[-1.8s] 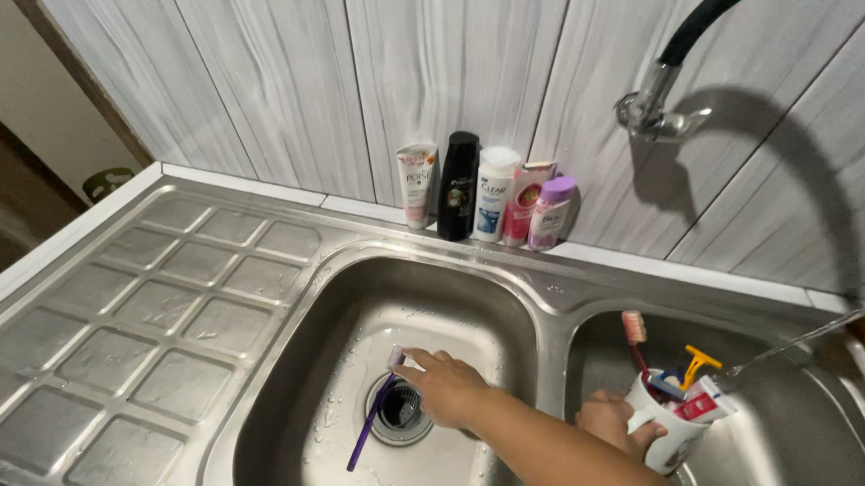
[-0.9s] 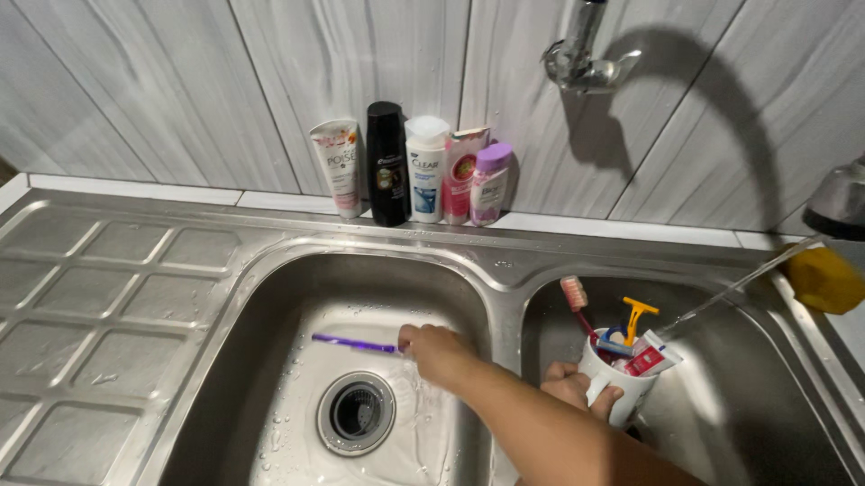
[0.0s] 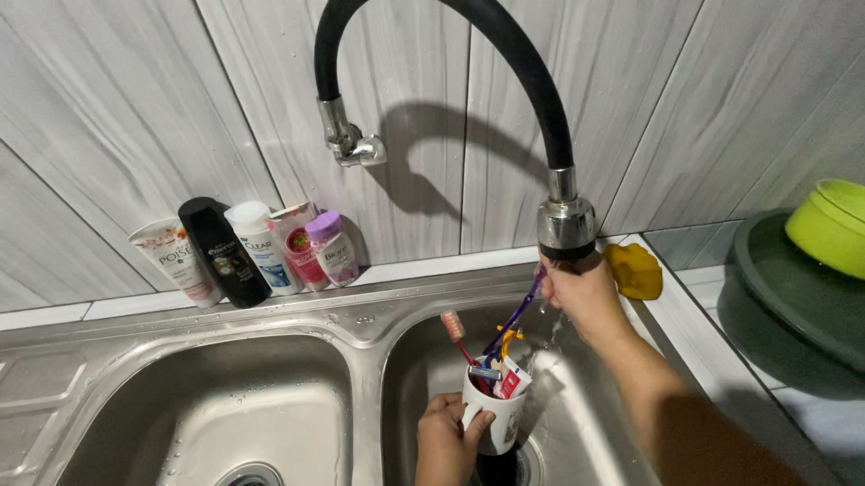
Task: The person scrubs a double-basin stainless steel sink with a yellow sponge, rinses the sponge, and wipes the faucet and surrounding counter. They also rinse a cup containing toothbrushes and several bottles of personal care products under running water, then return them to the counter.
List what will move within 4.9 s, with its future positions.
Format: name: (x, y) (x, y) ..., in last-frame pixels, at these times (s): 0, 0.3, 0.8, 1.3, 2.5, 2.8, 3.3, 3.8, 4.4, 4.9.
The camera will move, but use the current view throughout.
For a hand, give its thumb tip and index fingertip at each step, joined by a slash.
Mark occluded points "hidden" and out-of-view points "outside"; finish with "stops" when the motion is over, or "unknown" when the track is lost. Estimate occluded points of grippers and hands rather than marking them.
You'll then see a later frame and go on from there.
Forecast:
white printed mug: (493, 410) (496, 405) (506, 404) (501, 412) (521, 371) (510, 354) (511, 400) (515, 391) (511, 387) (466, 389)
purple toothbrush: (515, 319) (517, 334) (519, 329) (507, 326) (721, 297) (736, 292) (704, 289) (580, 308) (542, 319) (537, 341)
bunch of toothpaste, red toothbrush and razors: (496, 370) (500, 370) (502, 362) (500, 339) (619, 321) (632, 319) (609, 314) (547, 339) (529, 351) (508, 351)
left hand: (488, 416)/(479, 401) (491, 414)/(486, 403) (494, 411)/(490, 399) (504, 412)/(479, 403) (489, 340)/(492, 368) (490, 344)/(502, 361) (509, 408)/(499, 405) (512, 418)/(494, 396) (507, 419)/(496, 396) (454, 411)/(456, 409)
right hand: (540, 252)/(542, 270) (510, 292)/(518, 295) (531, 319)/(528, 292) (483, 357)/(502, 299) (642, 273)/(670, 266) (646, 275)/(681, 262) (617, 268)/(655, 251) (521, 314)/(541, 296) (507, 349)/(513, 312) (482, 346)/(487, 334)

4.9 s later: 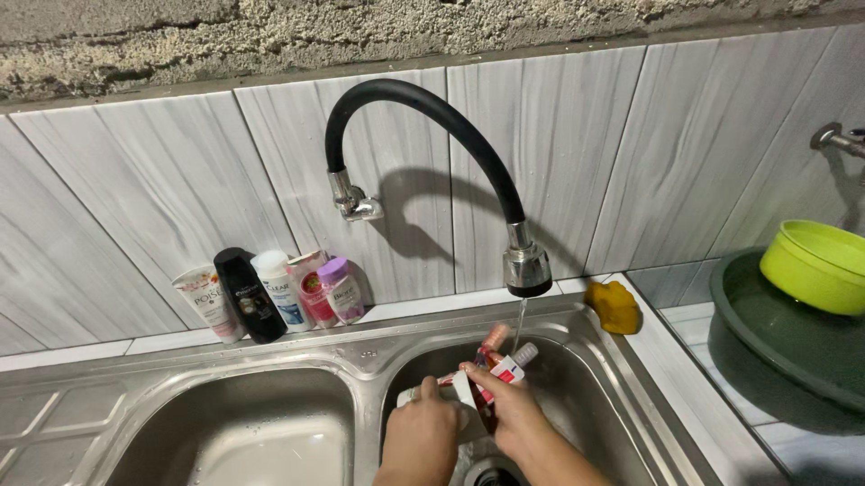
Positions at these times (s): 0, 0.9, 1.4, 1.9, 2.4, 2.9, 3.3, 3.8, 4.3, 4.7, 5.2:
white printed mug: (457, 408) (383, 386) (382, 390) (405, 376) (388, 331) (383, 319) (383, 309) stops
purple toothbrush: (516, 362) hidden hidden (427, 295) (386, 267) (396, 281) (390, 267) stops
bunch of toothpaste, red toothbrush and razors: (495, 374) (471, 365) (459, 360) (412, 316) (374, 290) (373, 291) (372, 281) (385, 279) stops
small bottle with purple cap: (342, 292) (342, 292) (342, 292) (342, 292) (342, 292) (342, 292) (342, 292) (345, 276) (317, 315) (474, 349) (521, 332)
left hand: (446, 427)/(447, 426) (461, 428)/(454, 382) (453, 419)/(443, 392) (401, 385)/(387, 365) (393, 344)/(384, 336) (414, 354)/(404, 332) (402, 343)/(392, 316) (336, 295)/(324, 249) (328, 314)/(308, 311) (464, 335)/(448, 326) (530, 321)/(516, 296)
right hand: (471, 369)/(476, 359) (432, 379)/(426, 368) (419, 393)/(415, 368) (410, 344)/(419, 285) (423, 332)/(436, 289) (395, 337)/(398, 302) (415, 316)/(412, 295) (420, 300)/(419, 278) (446, 338)/(448, 312) (512, 330)/(495, 336) (527, 359)/(511, 372)

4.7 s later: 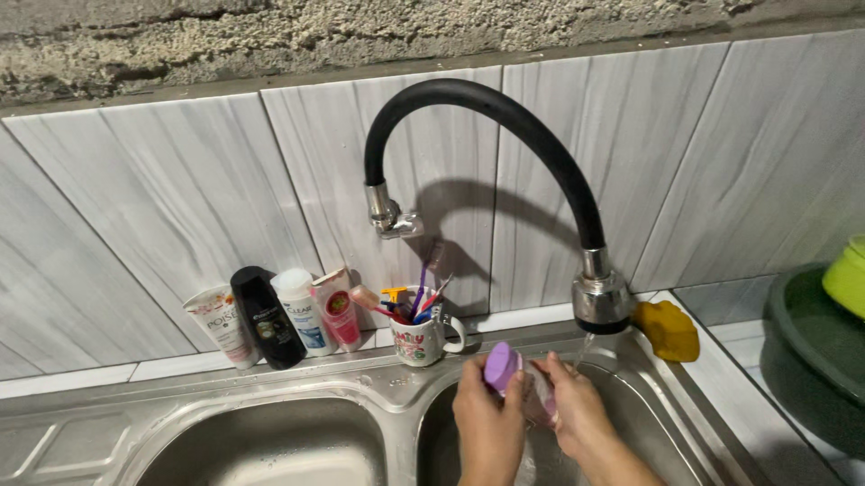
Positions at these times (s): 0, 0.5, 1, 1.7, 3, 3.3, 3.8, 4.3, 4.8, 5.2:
small bottle with purple cap: (518, 382) (568, 362) (584, 372) (549, 353) (480, 363) (413, 361) (384, 327) (371, 320) stops
left hand: (517, 374)/(495, 361) (588, 355)/(571, 326) (618, 362)/(601, 338) (556, 358)/(517, 324) (411, 360)/(408, 359) (342, 348)/(330, 339) (393, 362)/(363, 328) (385, 352)/(362, 348) (381, 343)/(373, 342) (329, 306)/(312, 278)
right hand: (555, 358)/(534, 363) (572, 390)/(555, 404) (585, 388)/(562, 404) (560, 379)/(546, 359) (480, 371)/(488, 350) (411, 373)/(426, 358) (402, 361)/(396, 342) (408, 373)/(390, 346) (406, 378)/(389, 327) (414, 393)/(400, 352)

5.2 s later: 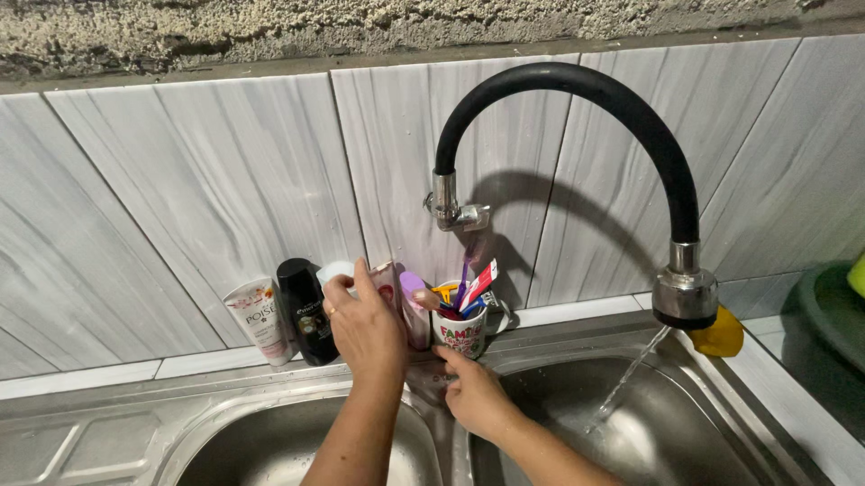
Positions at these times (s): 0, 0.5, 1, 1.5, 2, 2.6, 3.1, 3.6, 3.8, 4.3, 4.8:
pink tube: (387, 290) (375, 331) (556, 402) (614, 410) (645, 441) (602, 448) (609, 431) (589, 403) (598, 409) (648, 447) (624, 432)
black flexible faucet spout with chrome head: (600, 89) (600, 89) (600, 89) (623, 120) (593, 136) (587, 122) stops
left hand: (374, 297)/(357, 268) (368, 331)/(349, 333) (529, 395)/(516, 402) (595, 402)/(585, 410) (625, 417)/(613, 422) (612, 440)/(610, 454) (608, 440)/(604, 449) (632, 442)/(597, 433) (626, 406)/(596, 391) (656, 401)/(655, 394) (625, 392)/(588, 371)
right hand: (456, 386)/(439, 345) (532, 416)/(514, 394) (623, 349)/(607, 330) (713, 263)/(672, 249) (680, 306)/(654, 328) (604, 417)/(592, 422) (617, 393)/(602, 420) (619, 414)/(587, 434) (631, 439)/(600, 459) (644, 428)/(633, 445) (636, 414)/(615, 459)

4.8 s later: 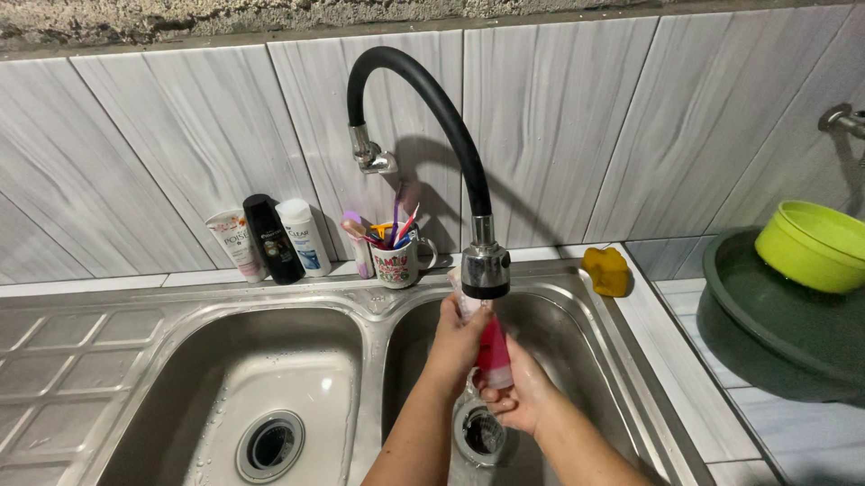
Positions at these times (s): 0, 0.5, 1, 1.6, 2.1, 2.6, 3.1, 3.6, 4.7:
pink tube: (487, 337) (463, 327) (462, 313) (469, 340) (464, 356) (334, 268) (337, 243) (333, 235) (333, 235)
white Clear shampoo bottle: (304, 239) (304, 239) (304, 239) (304, 239) (304, 239) (304, 239) (304, 239) (288, 207) (468, 351)
left hand: (485, 305)/(472, 294) (464, 315)/(444, 319) (482, 340)/(456, 305) (473, 352)/(468, 329) (454, 345)/(473, 357) (354, 282)/(326, 268) (346, 252)/(322, 239) (288, 216)/(275, 187) (479, 359)/(468, 330)
right hand: (501, 327)/(479, 358) (495, 323)/(479, 341) (492, 326)/(476, 334) (470, 300)/(469, 292) (493, 291)/(481, 299) (478, 311)/(479, 307) (489, 323)/(493, 322) (482, 332)/(487, 326) (494, 319)/(487, 313)

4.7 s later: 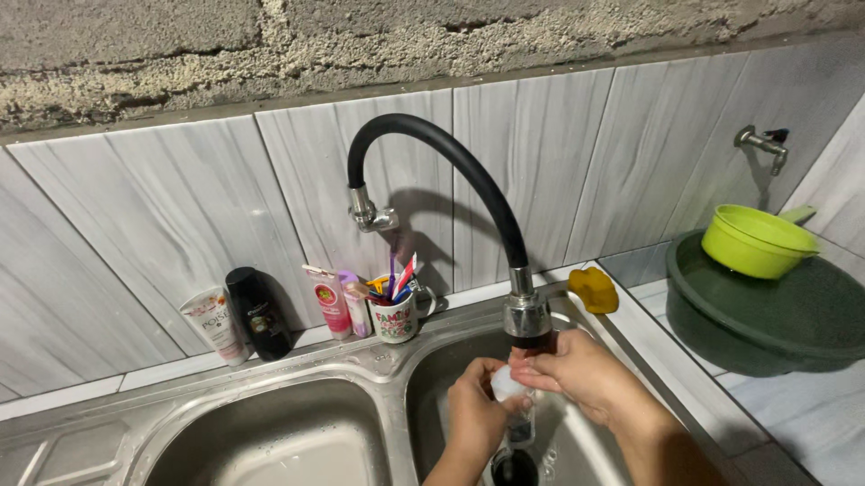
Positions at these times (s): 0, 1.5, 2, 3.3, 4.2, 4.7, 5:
white Clear shampoo bottle: (511, 398) (526, 395) (506, 389) (347, 354) (312, 322) (294, 307) (294, 307)
black shampoo bottle: (258, 315) (258, 315) (258, 315) (258, 315) (258, 314) (299, 365) (425, 401)
left hand: (526, 405)/(505, 376) (567, 465)/(559, 437) (536, 437)/(485, 402) (362, 439)/(346, 423) outside (336, 485)/(317, 462) (426, 445)/(370, 399)
right hand: (532, 360)/(521, 355) (507, 327)/(499, 331) (491, 330)/(491, 317) (350, 346)/(349, 305) (253, 309)/(214, 268) (284, 354)/(286, 321) (412, 331)/(413, 321)

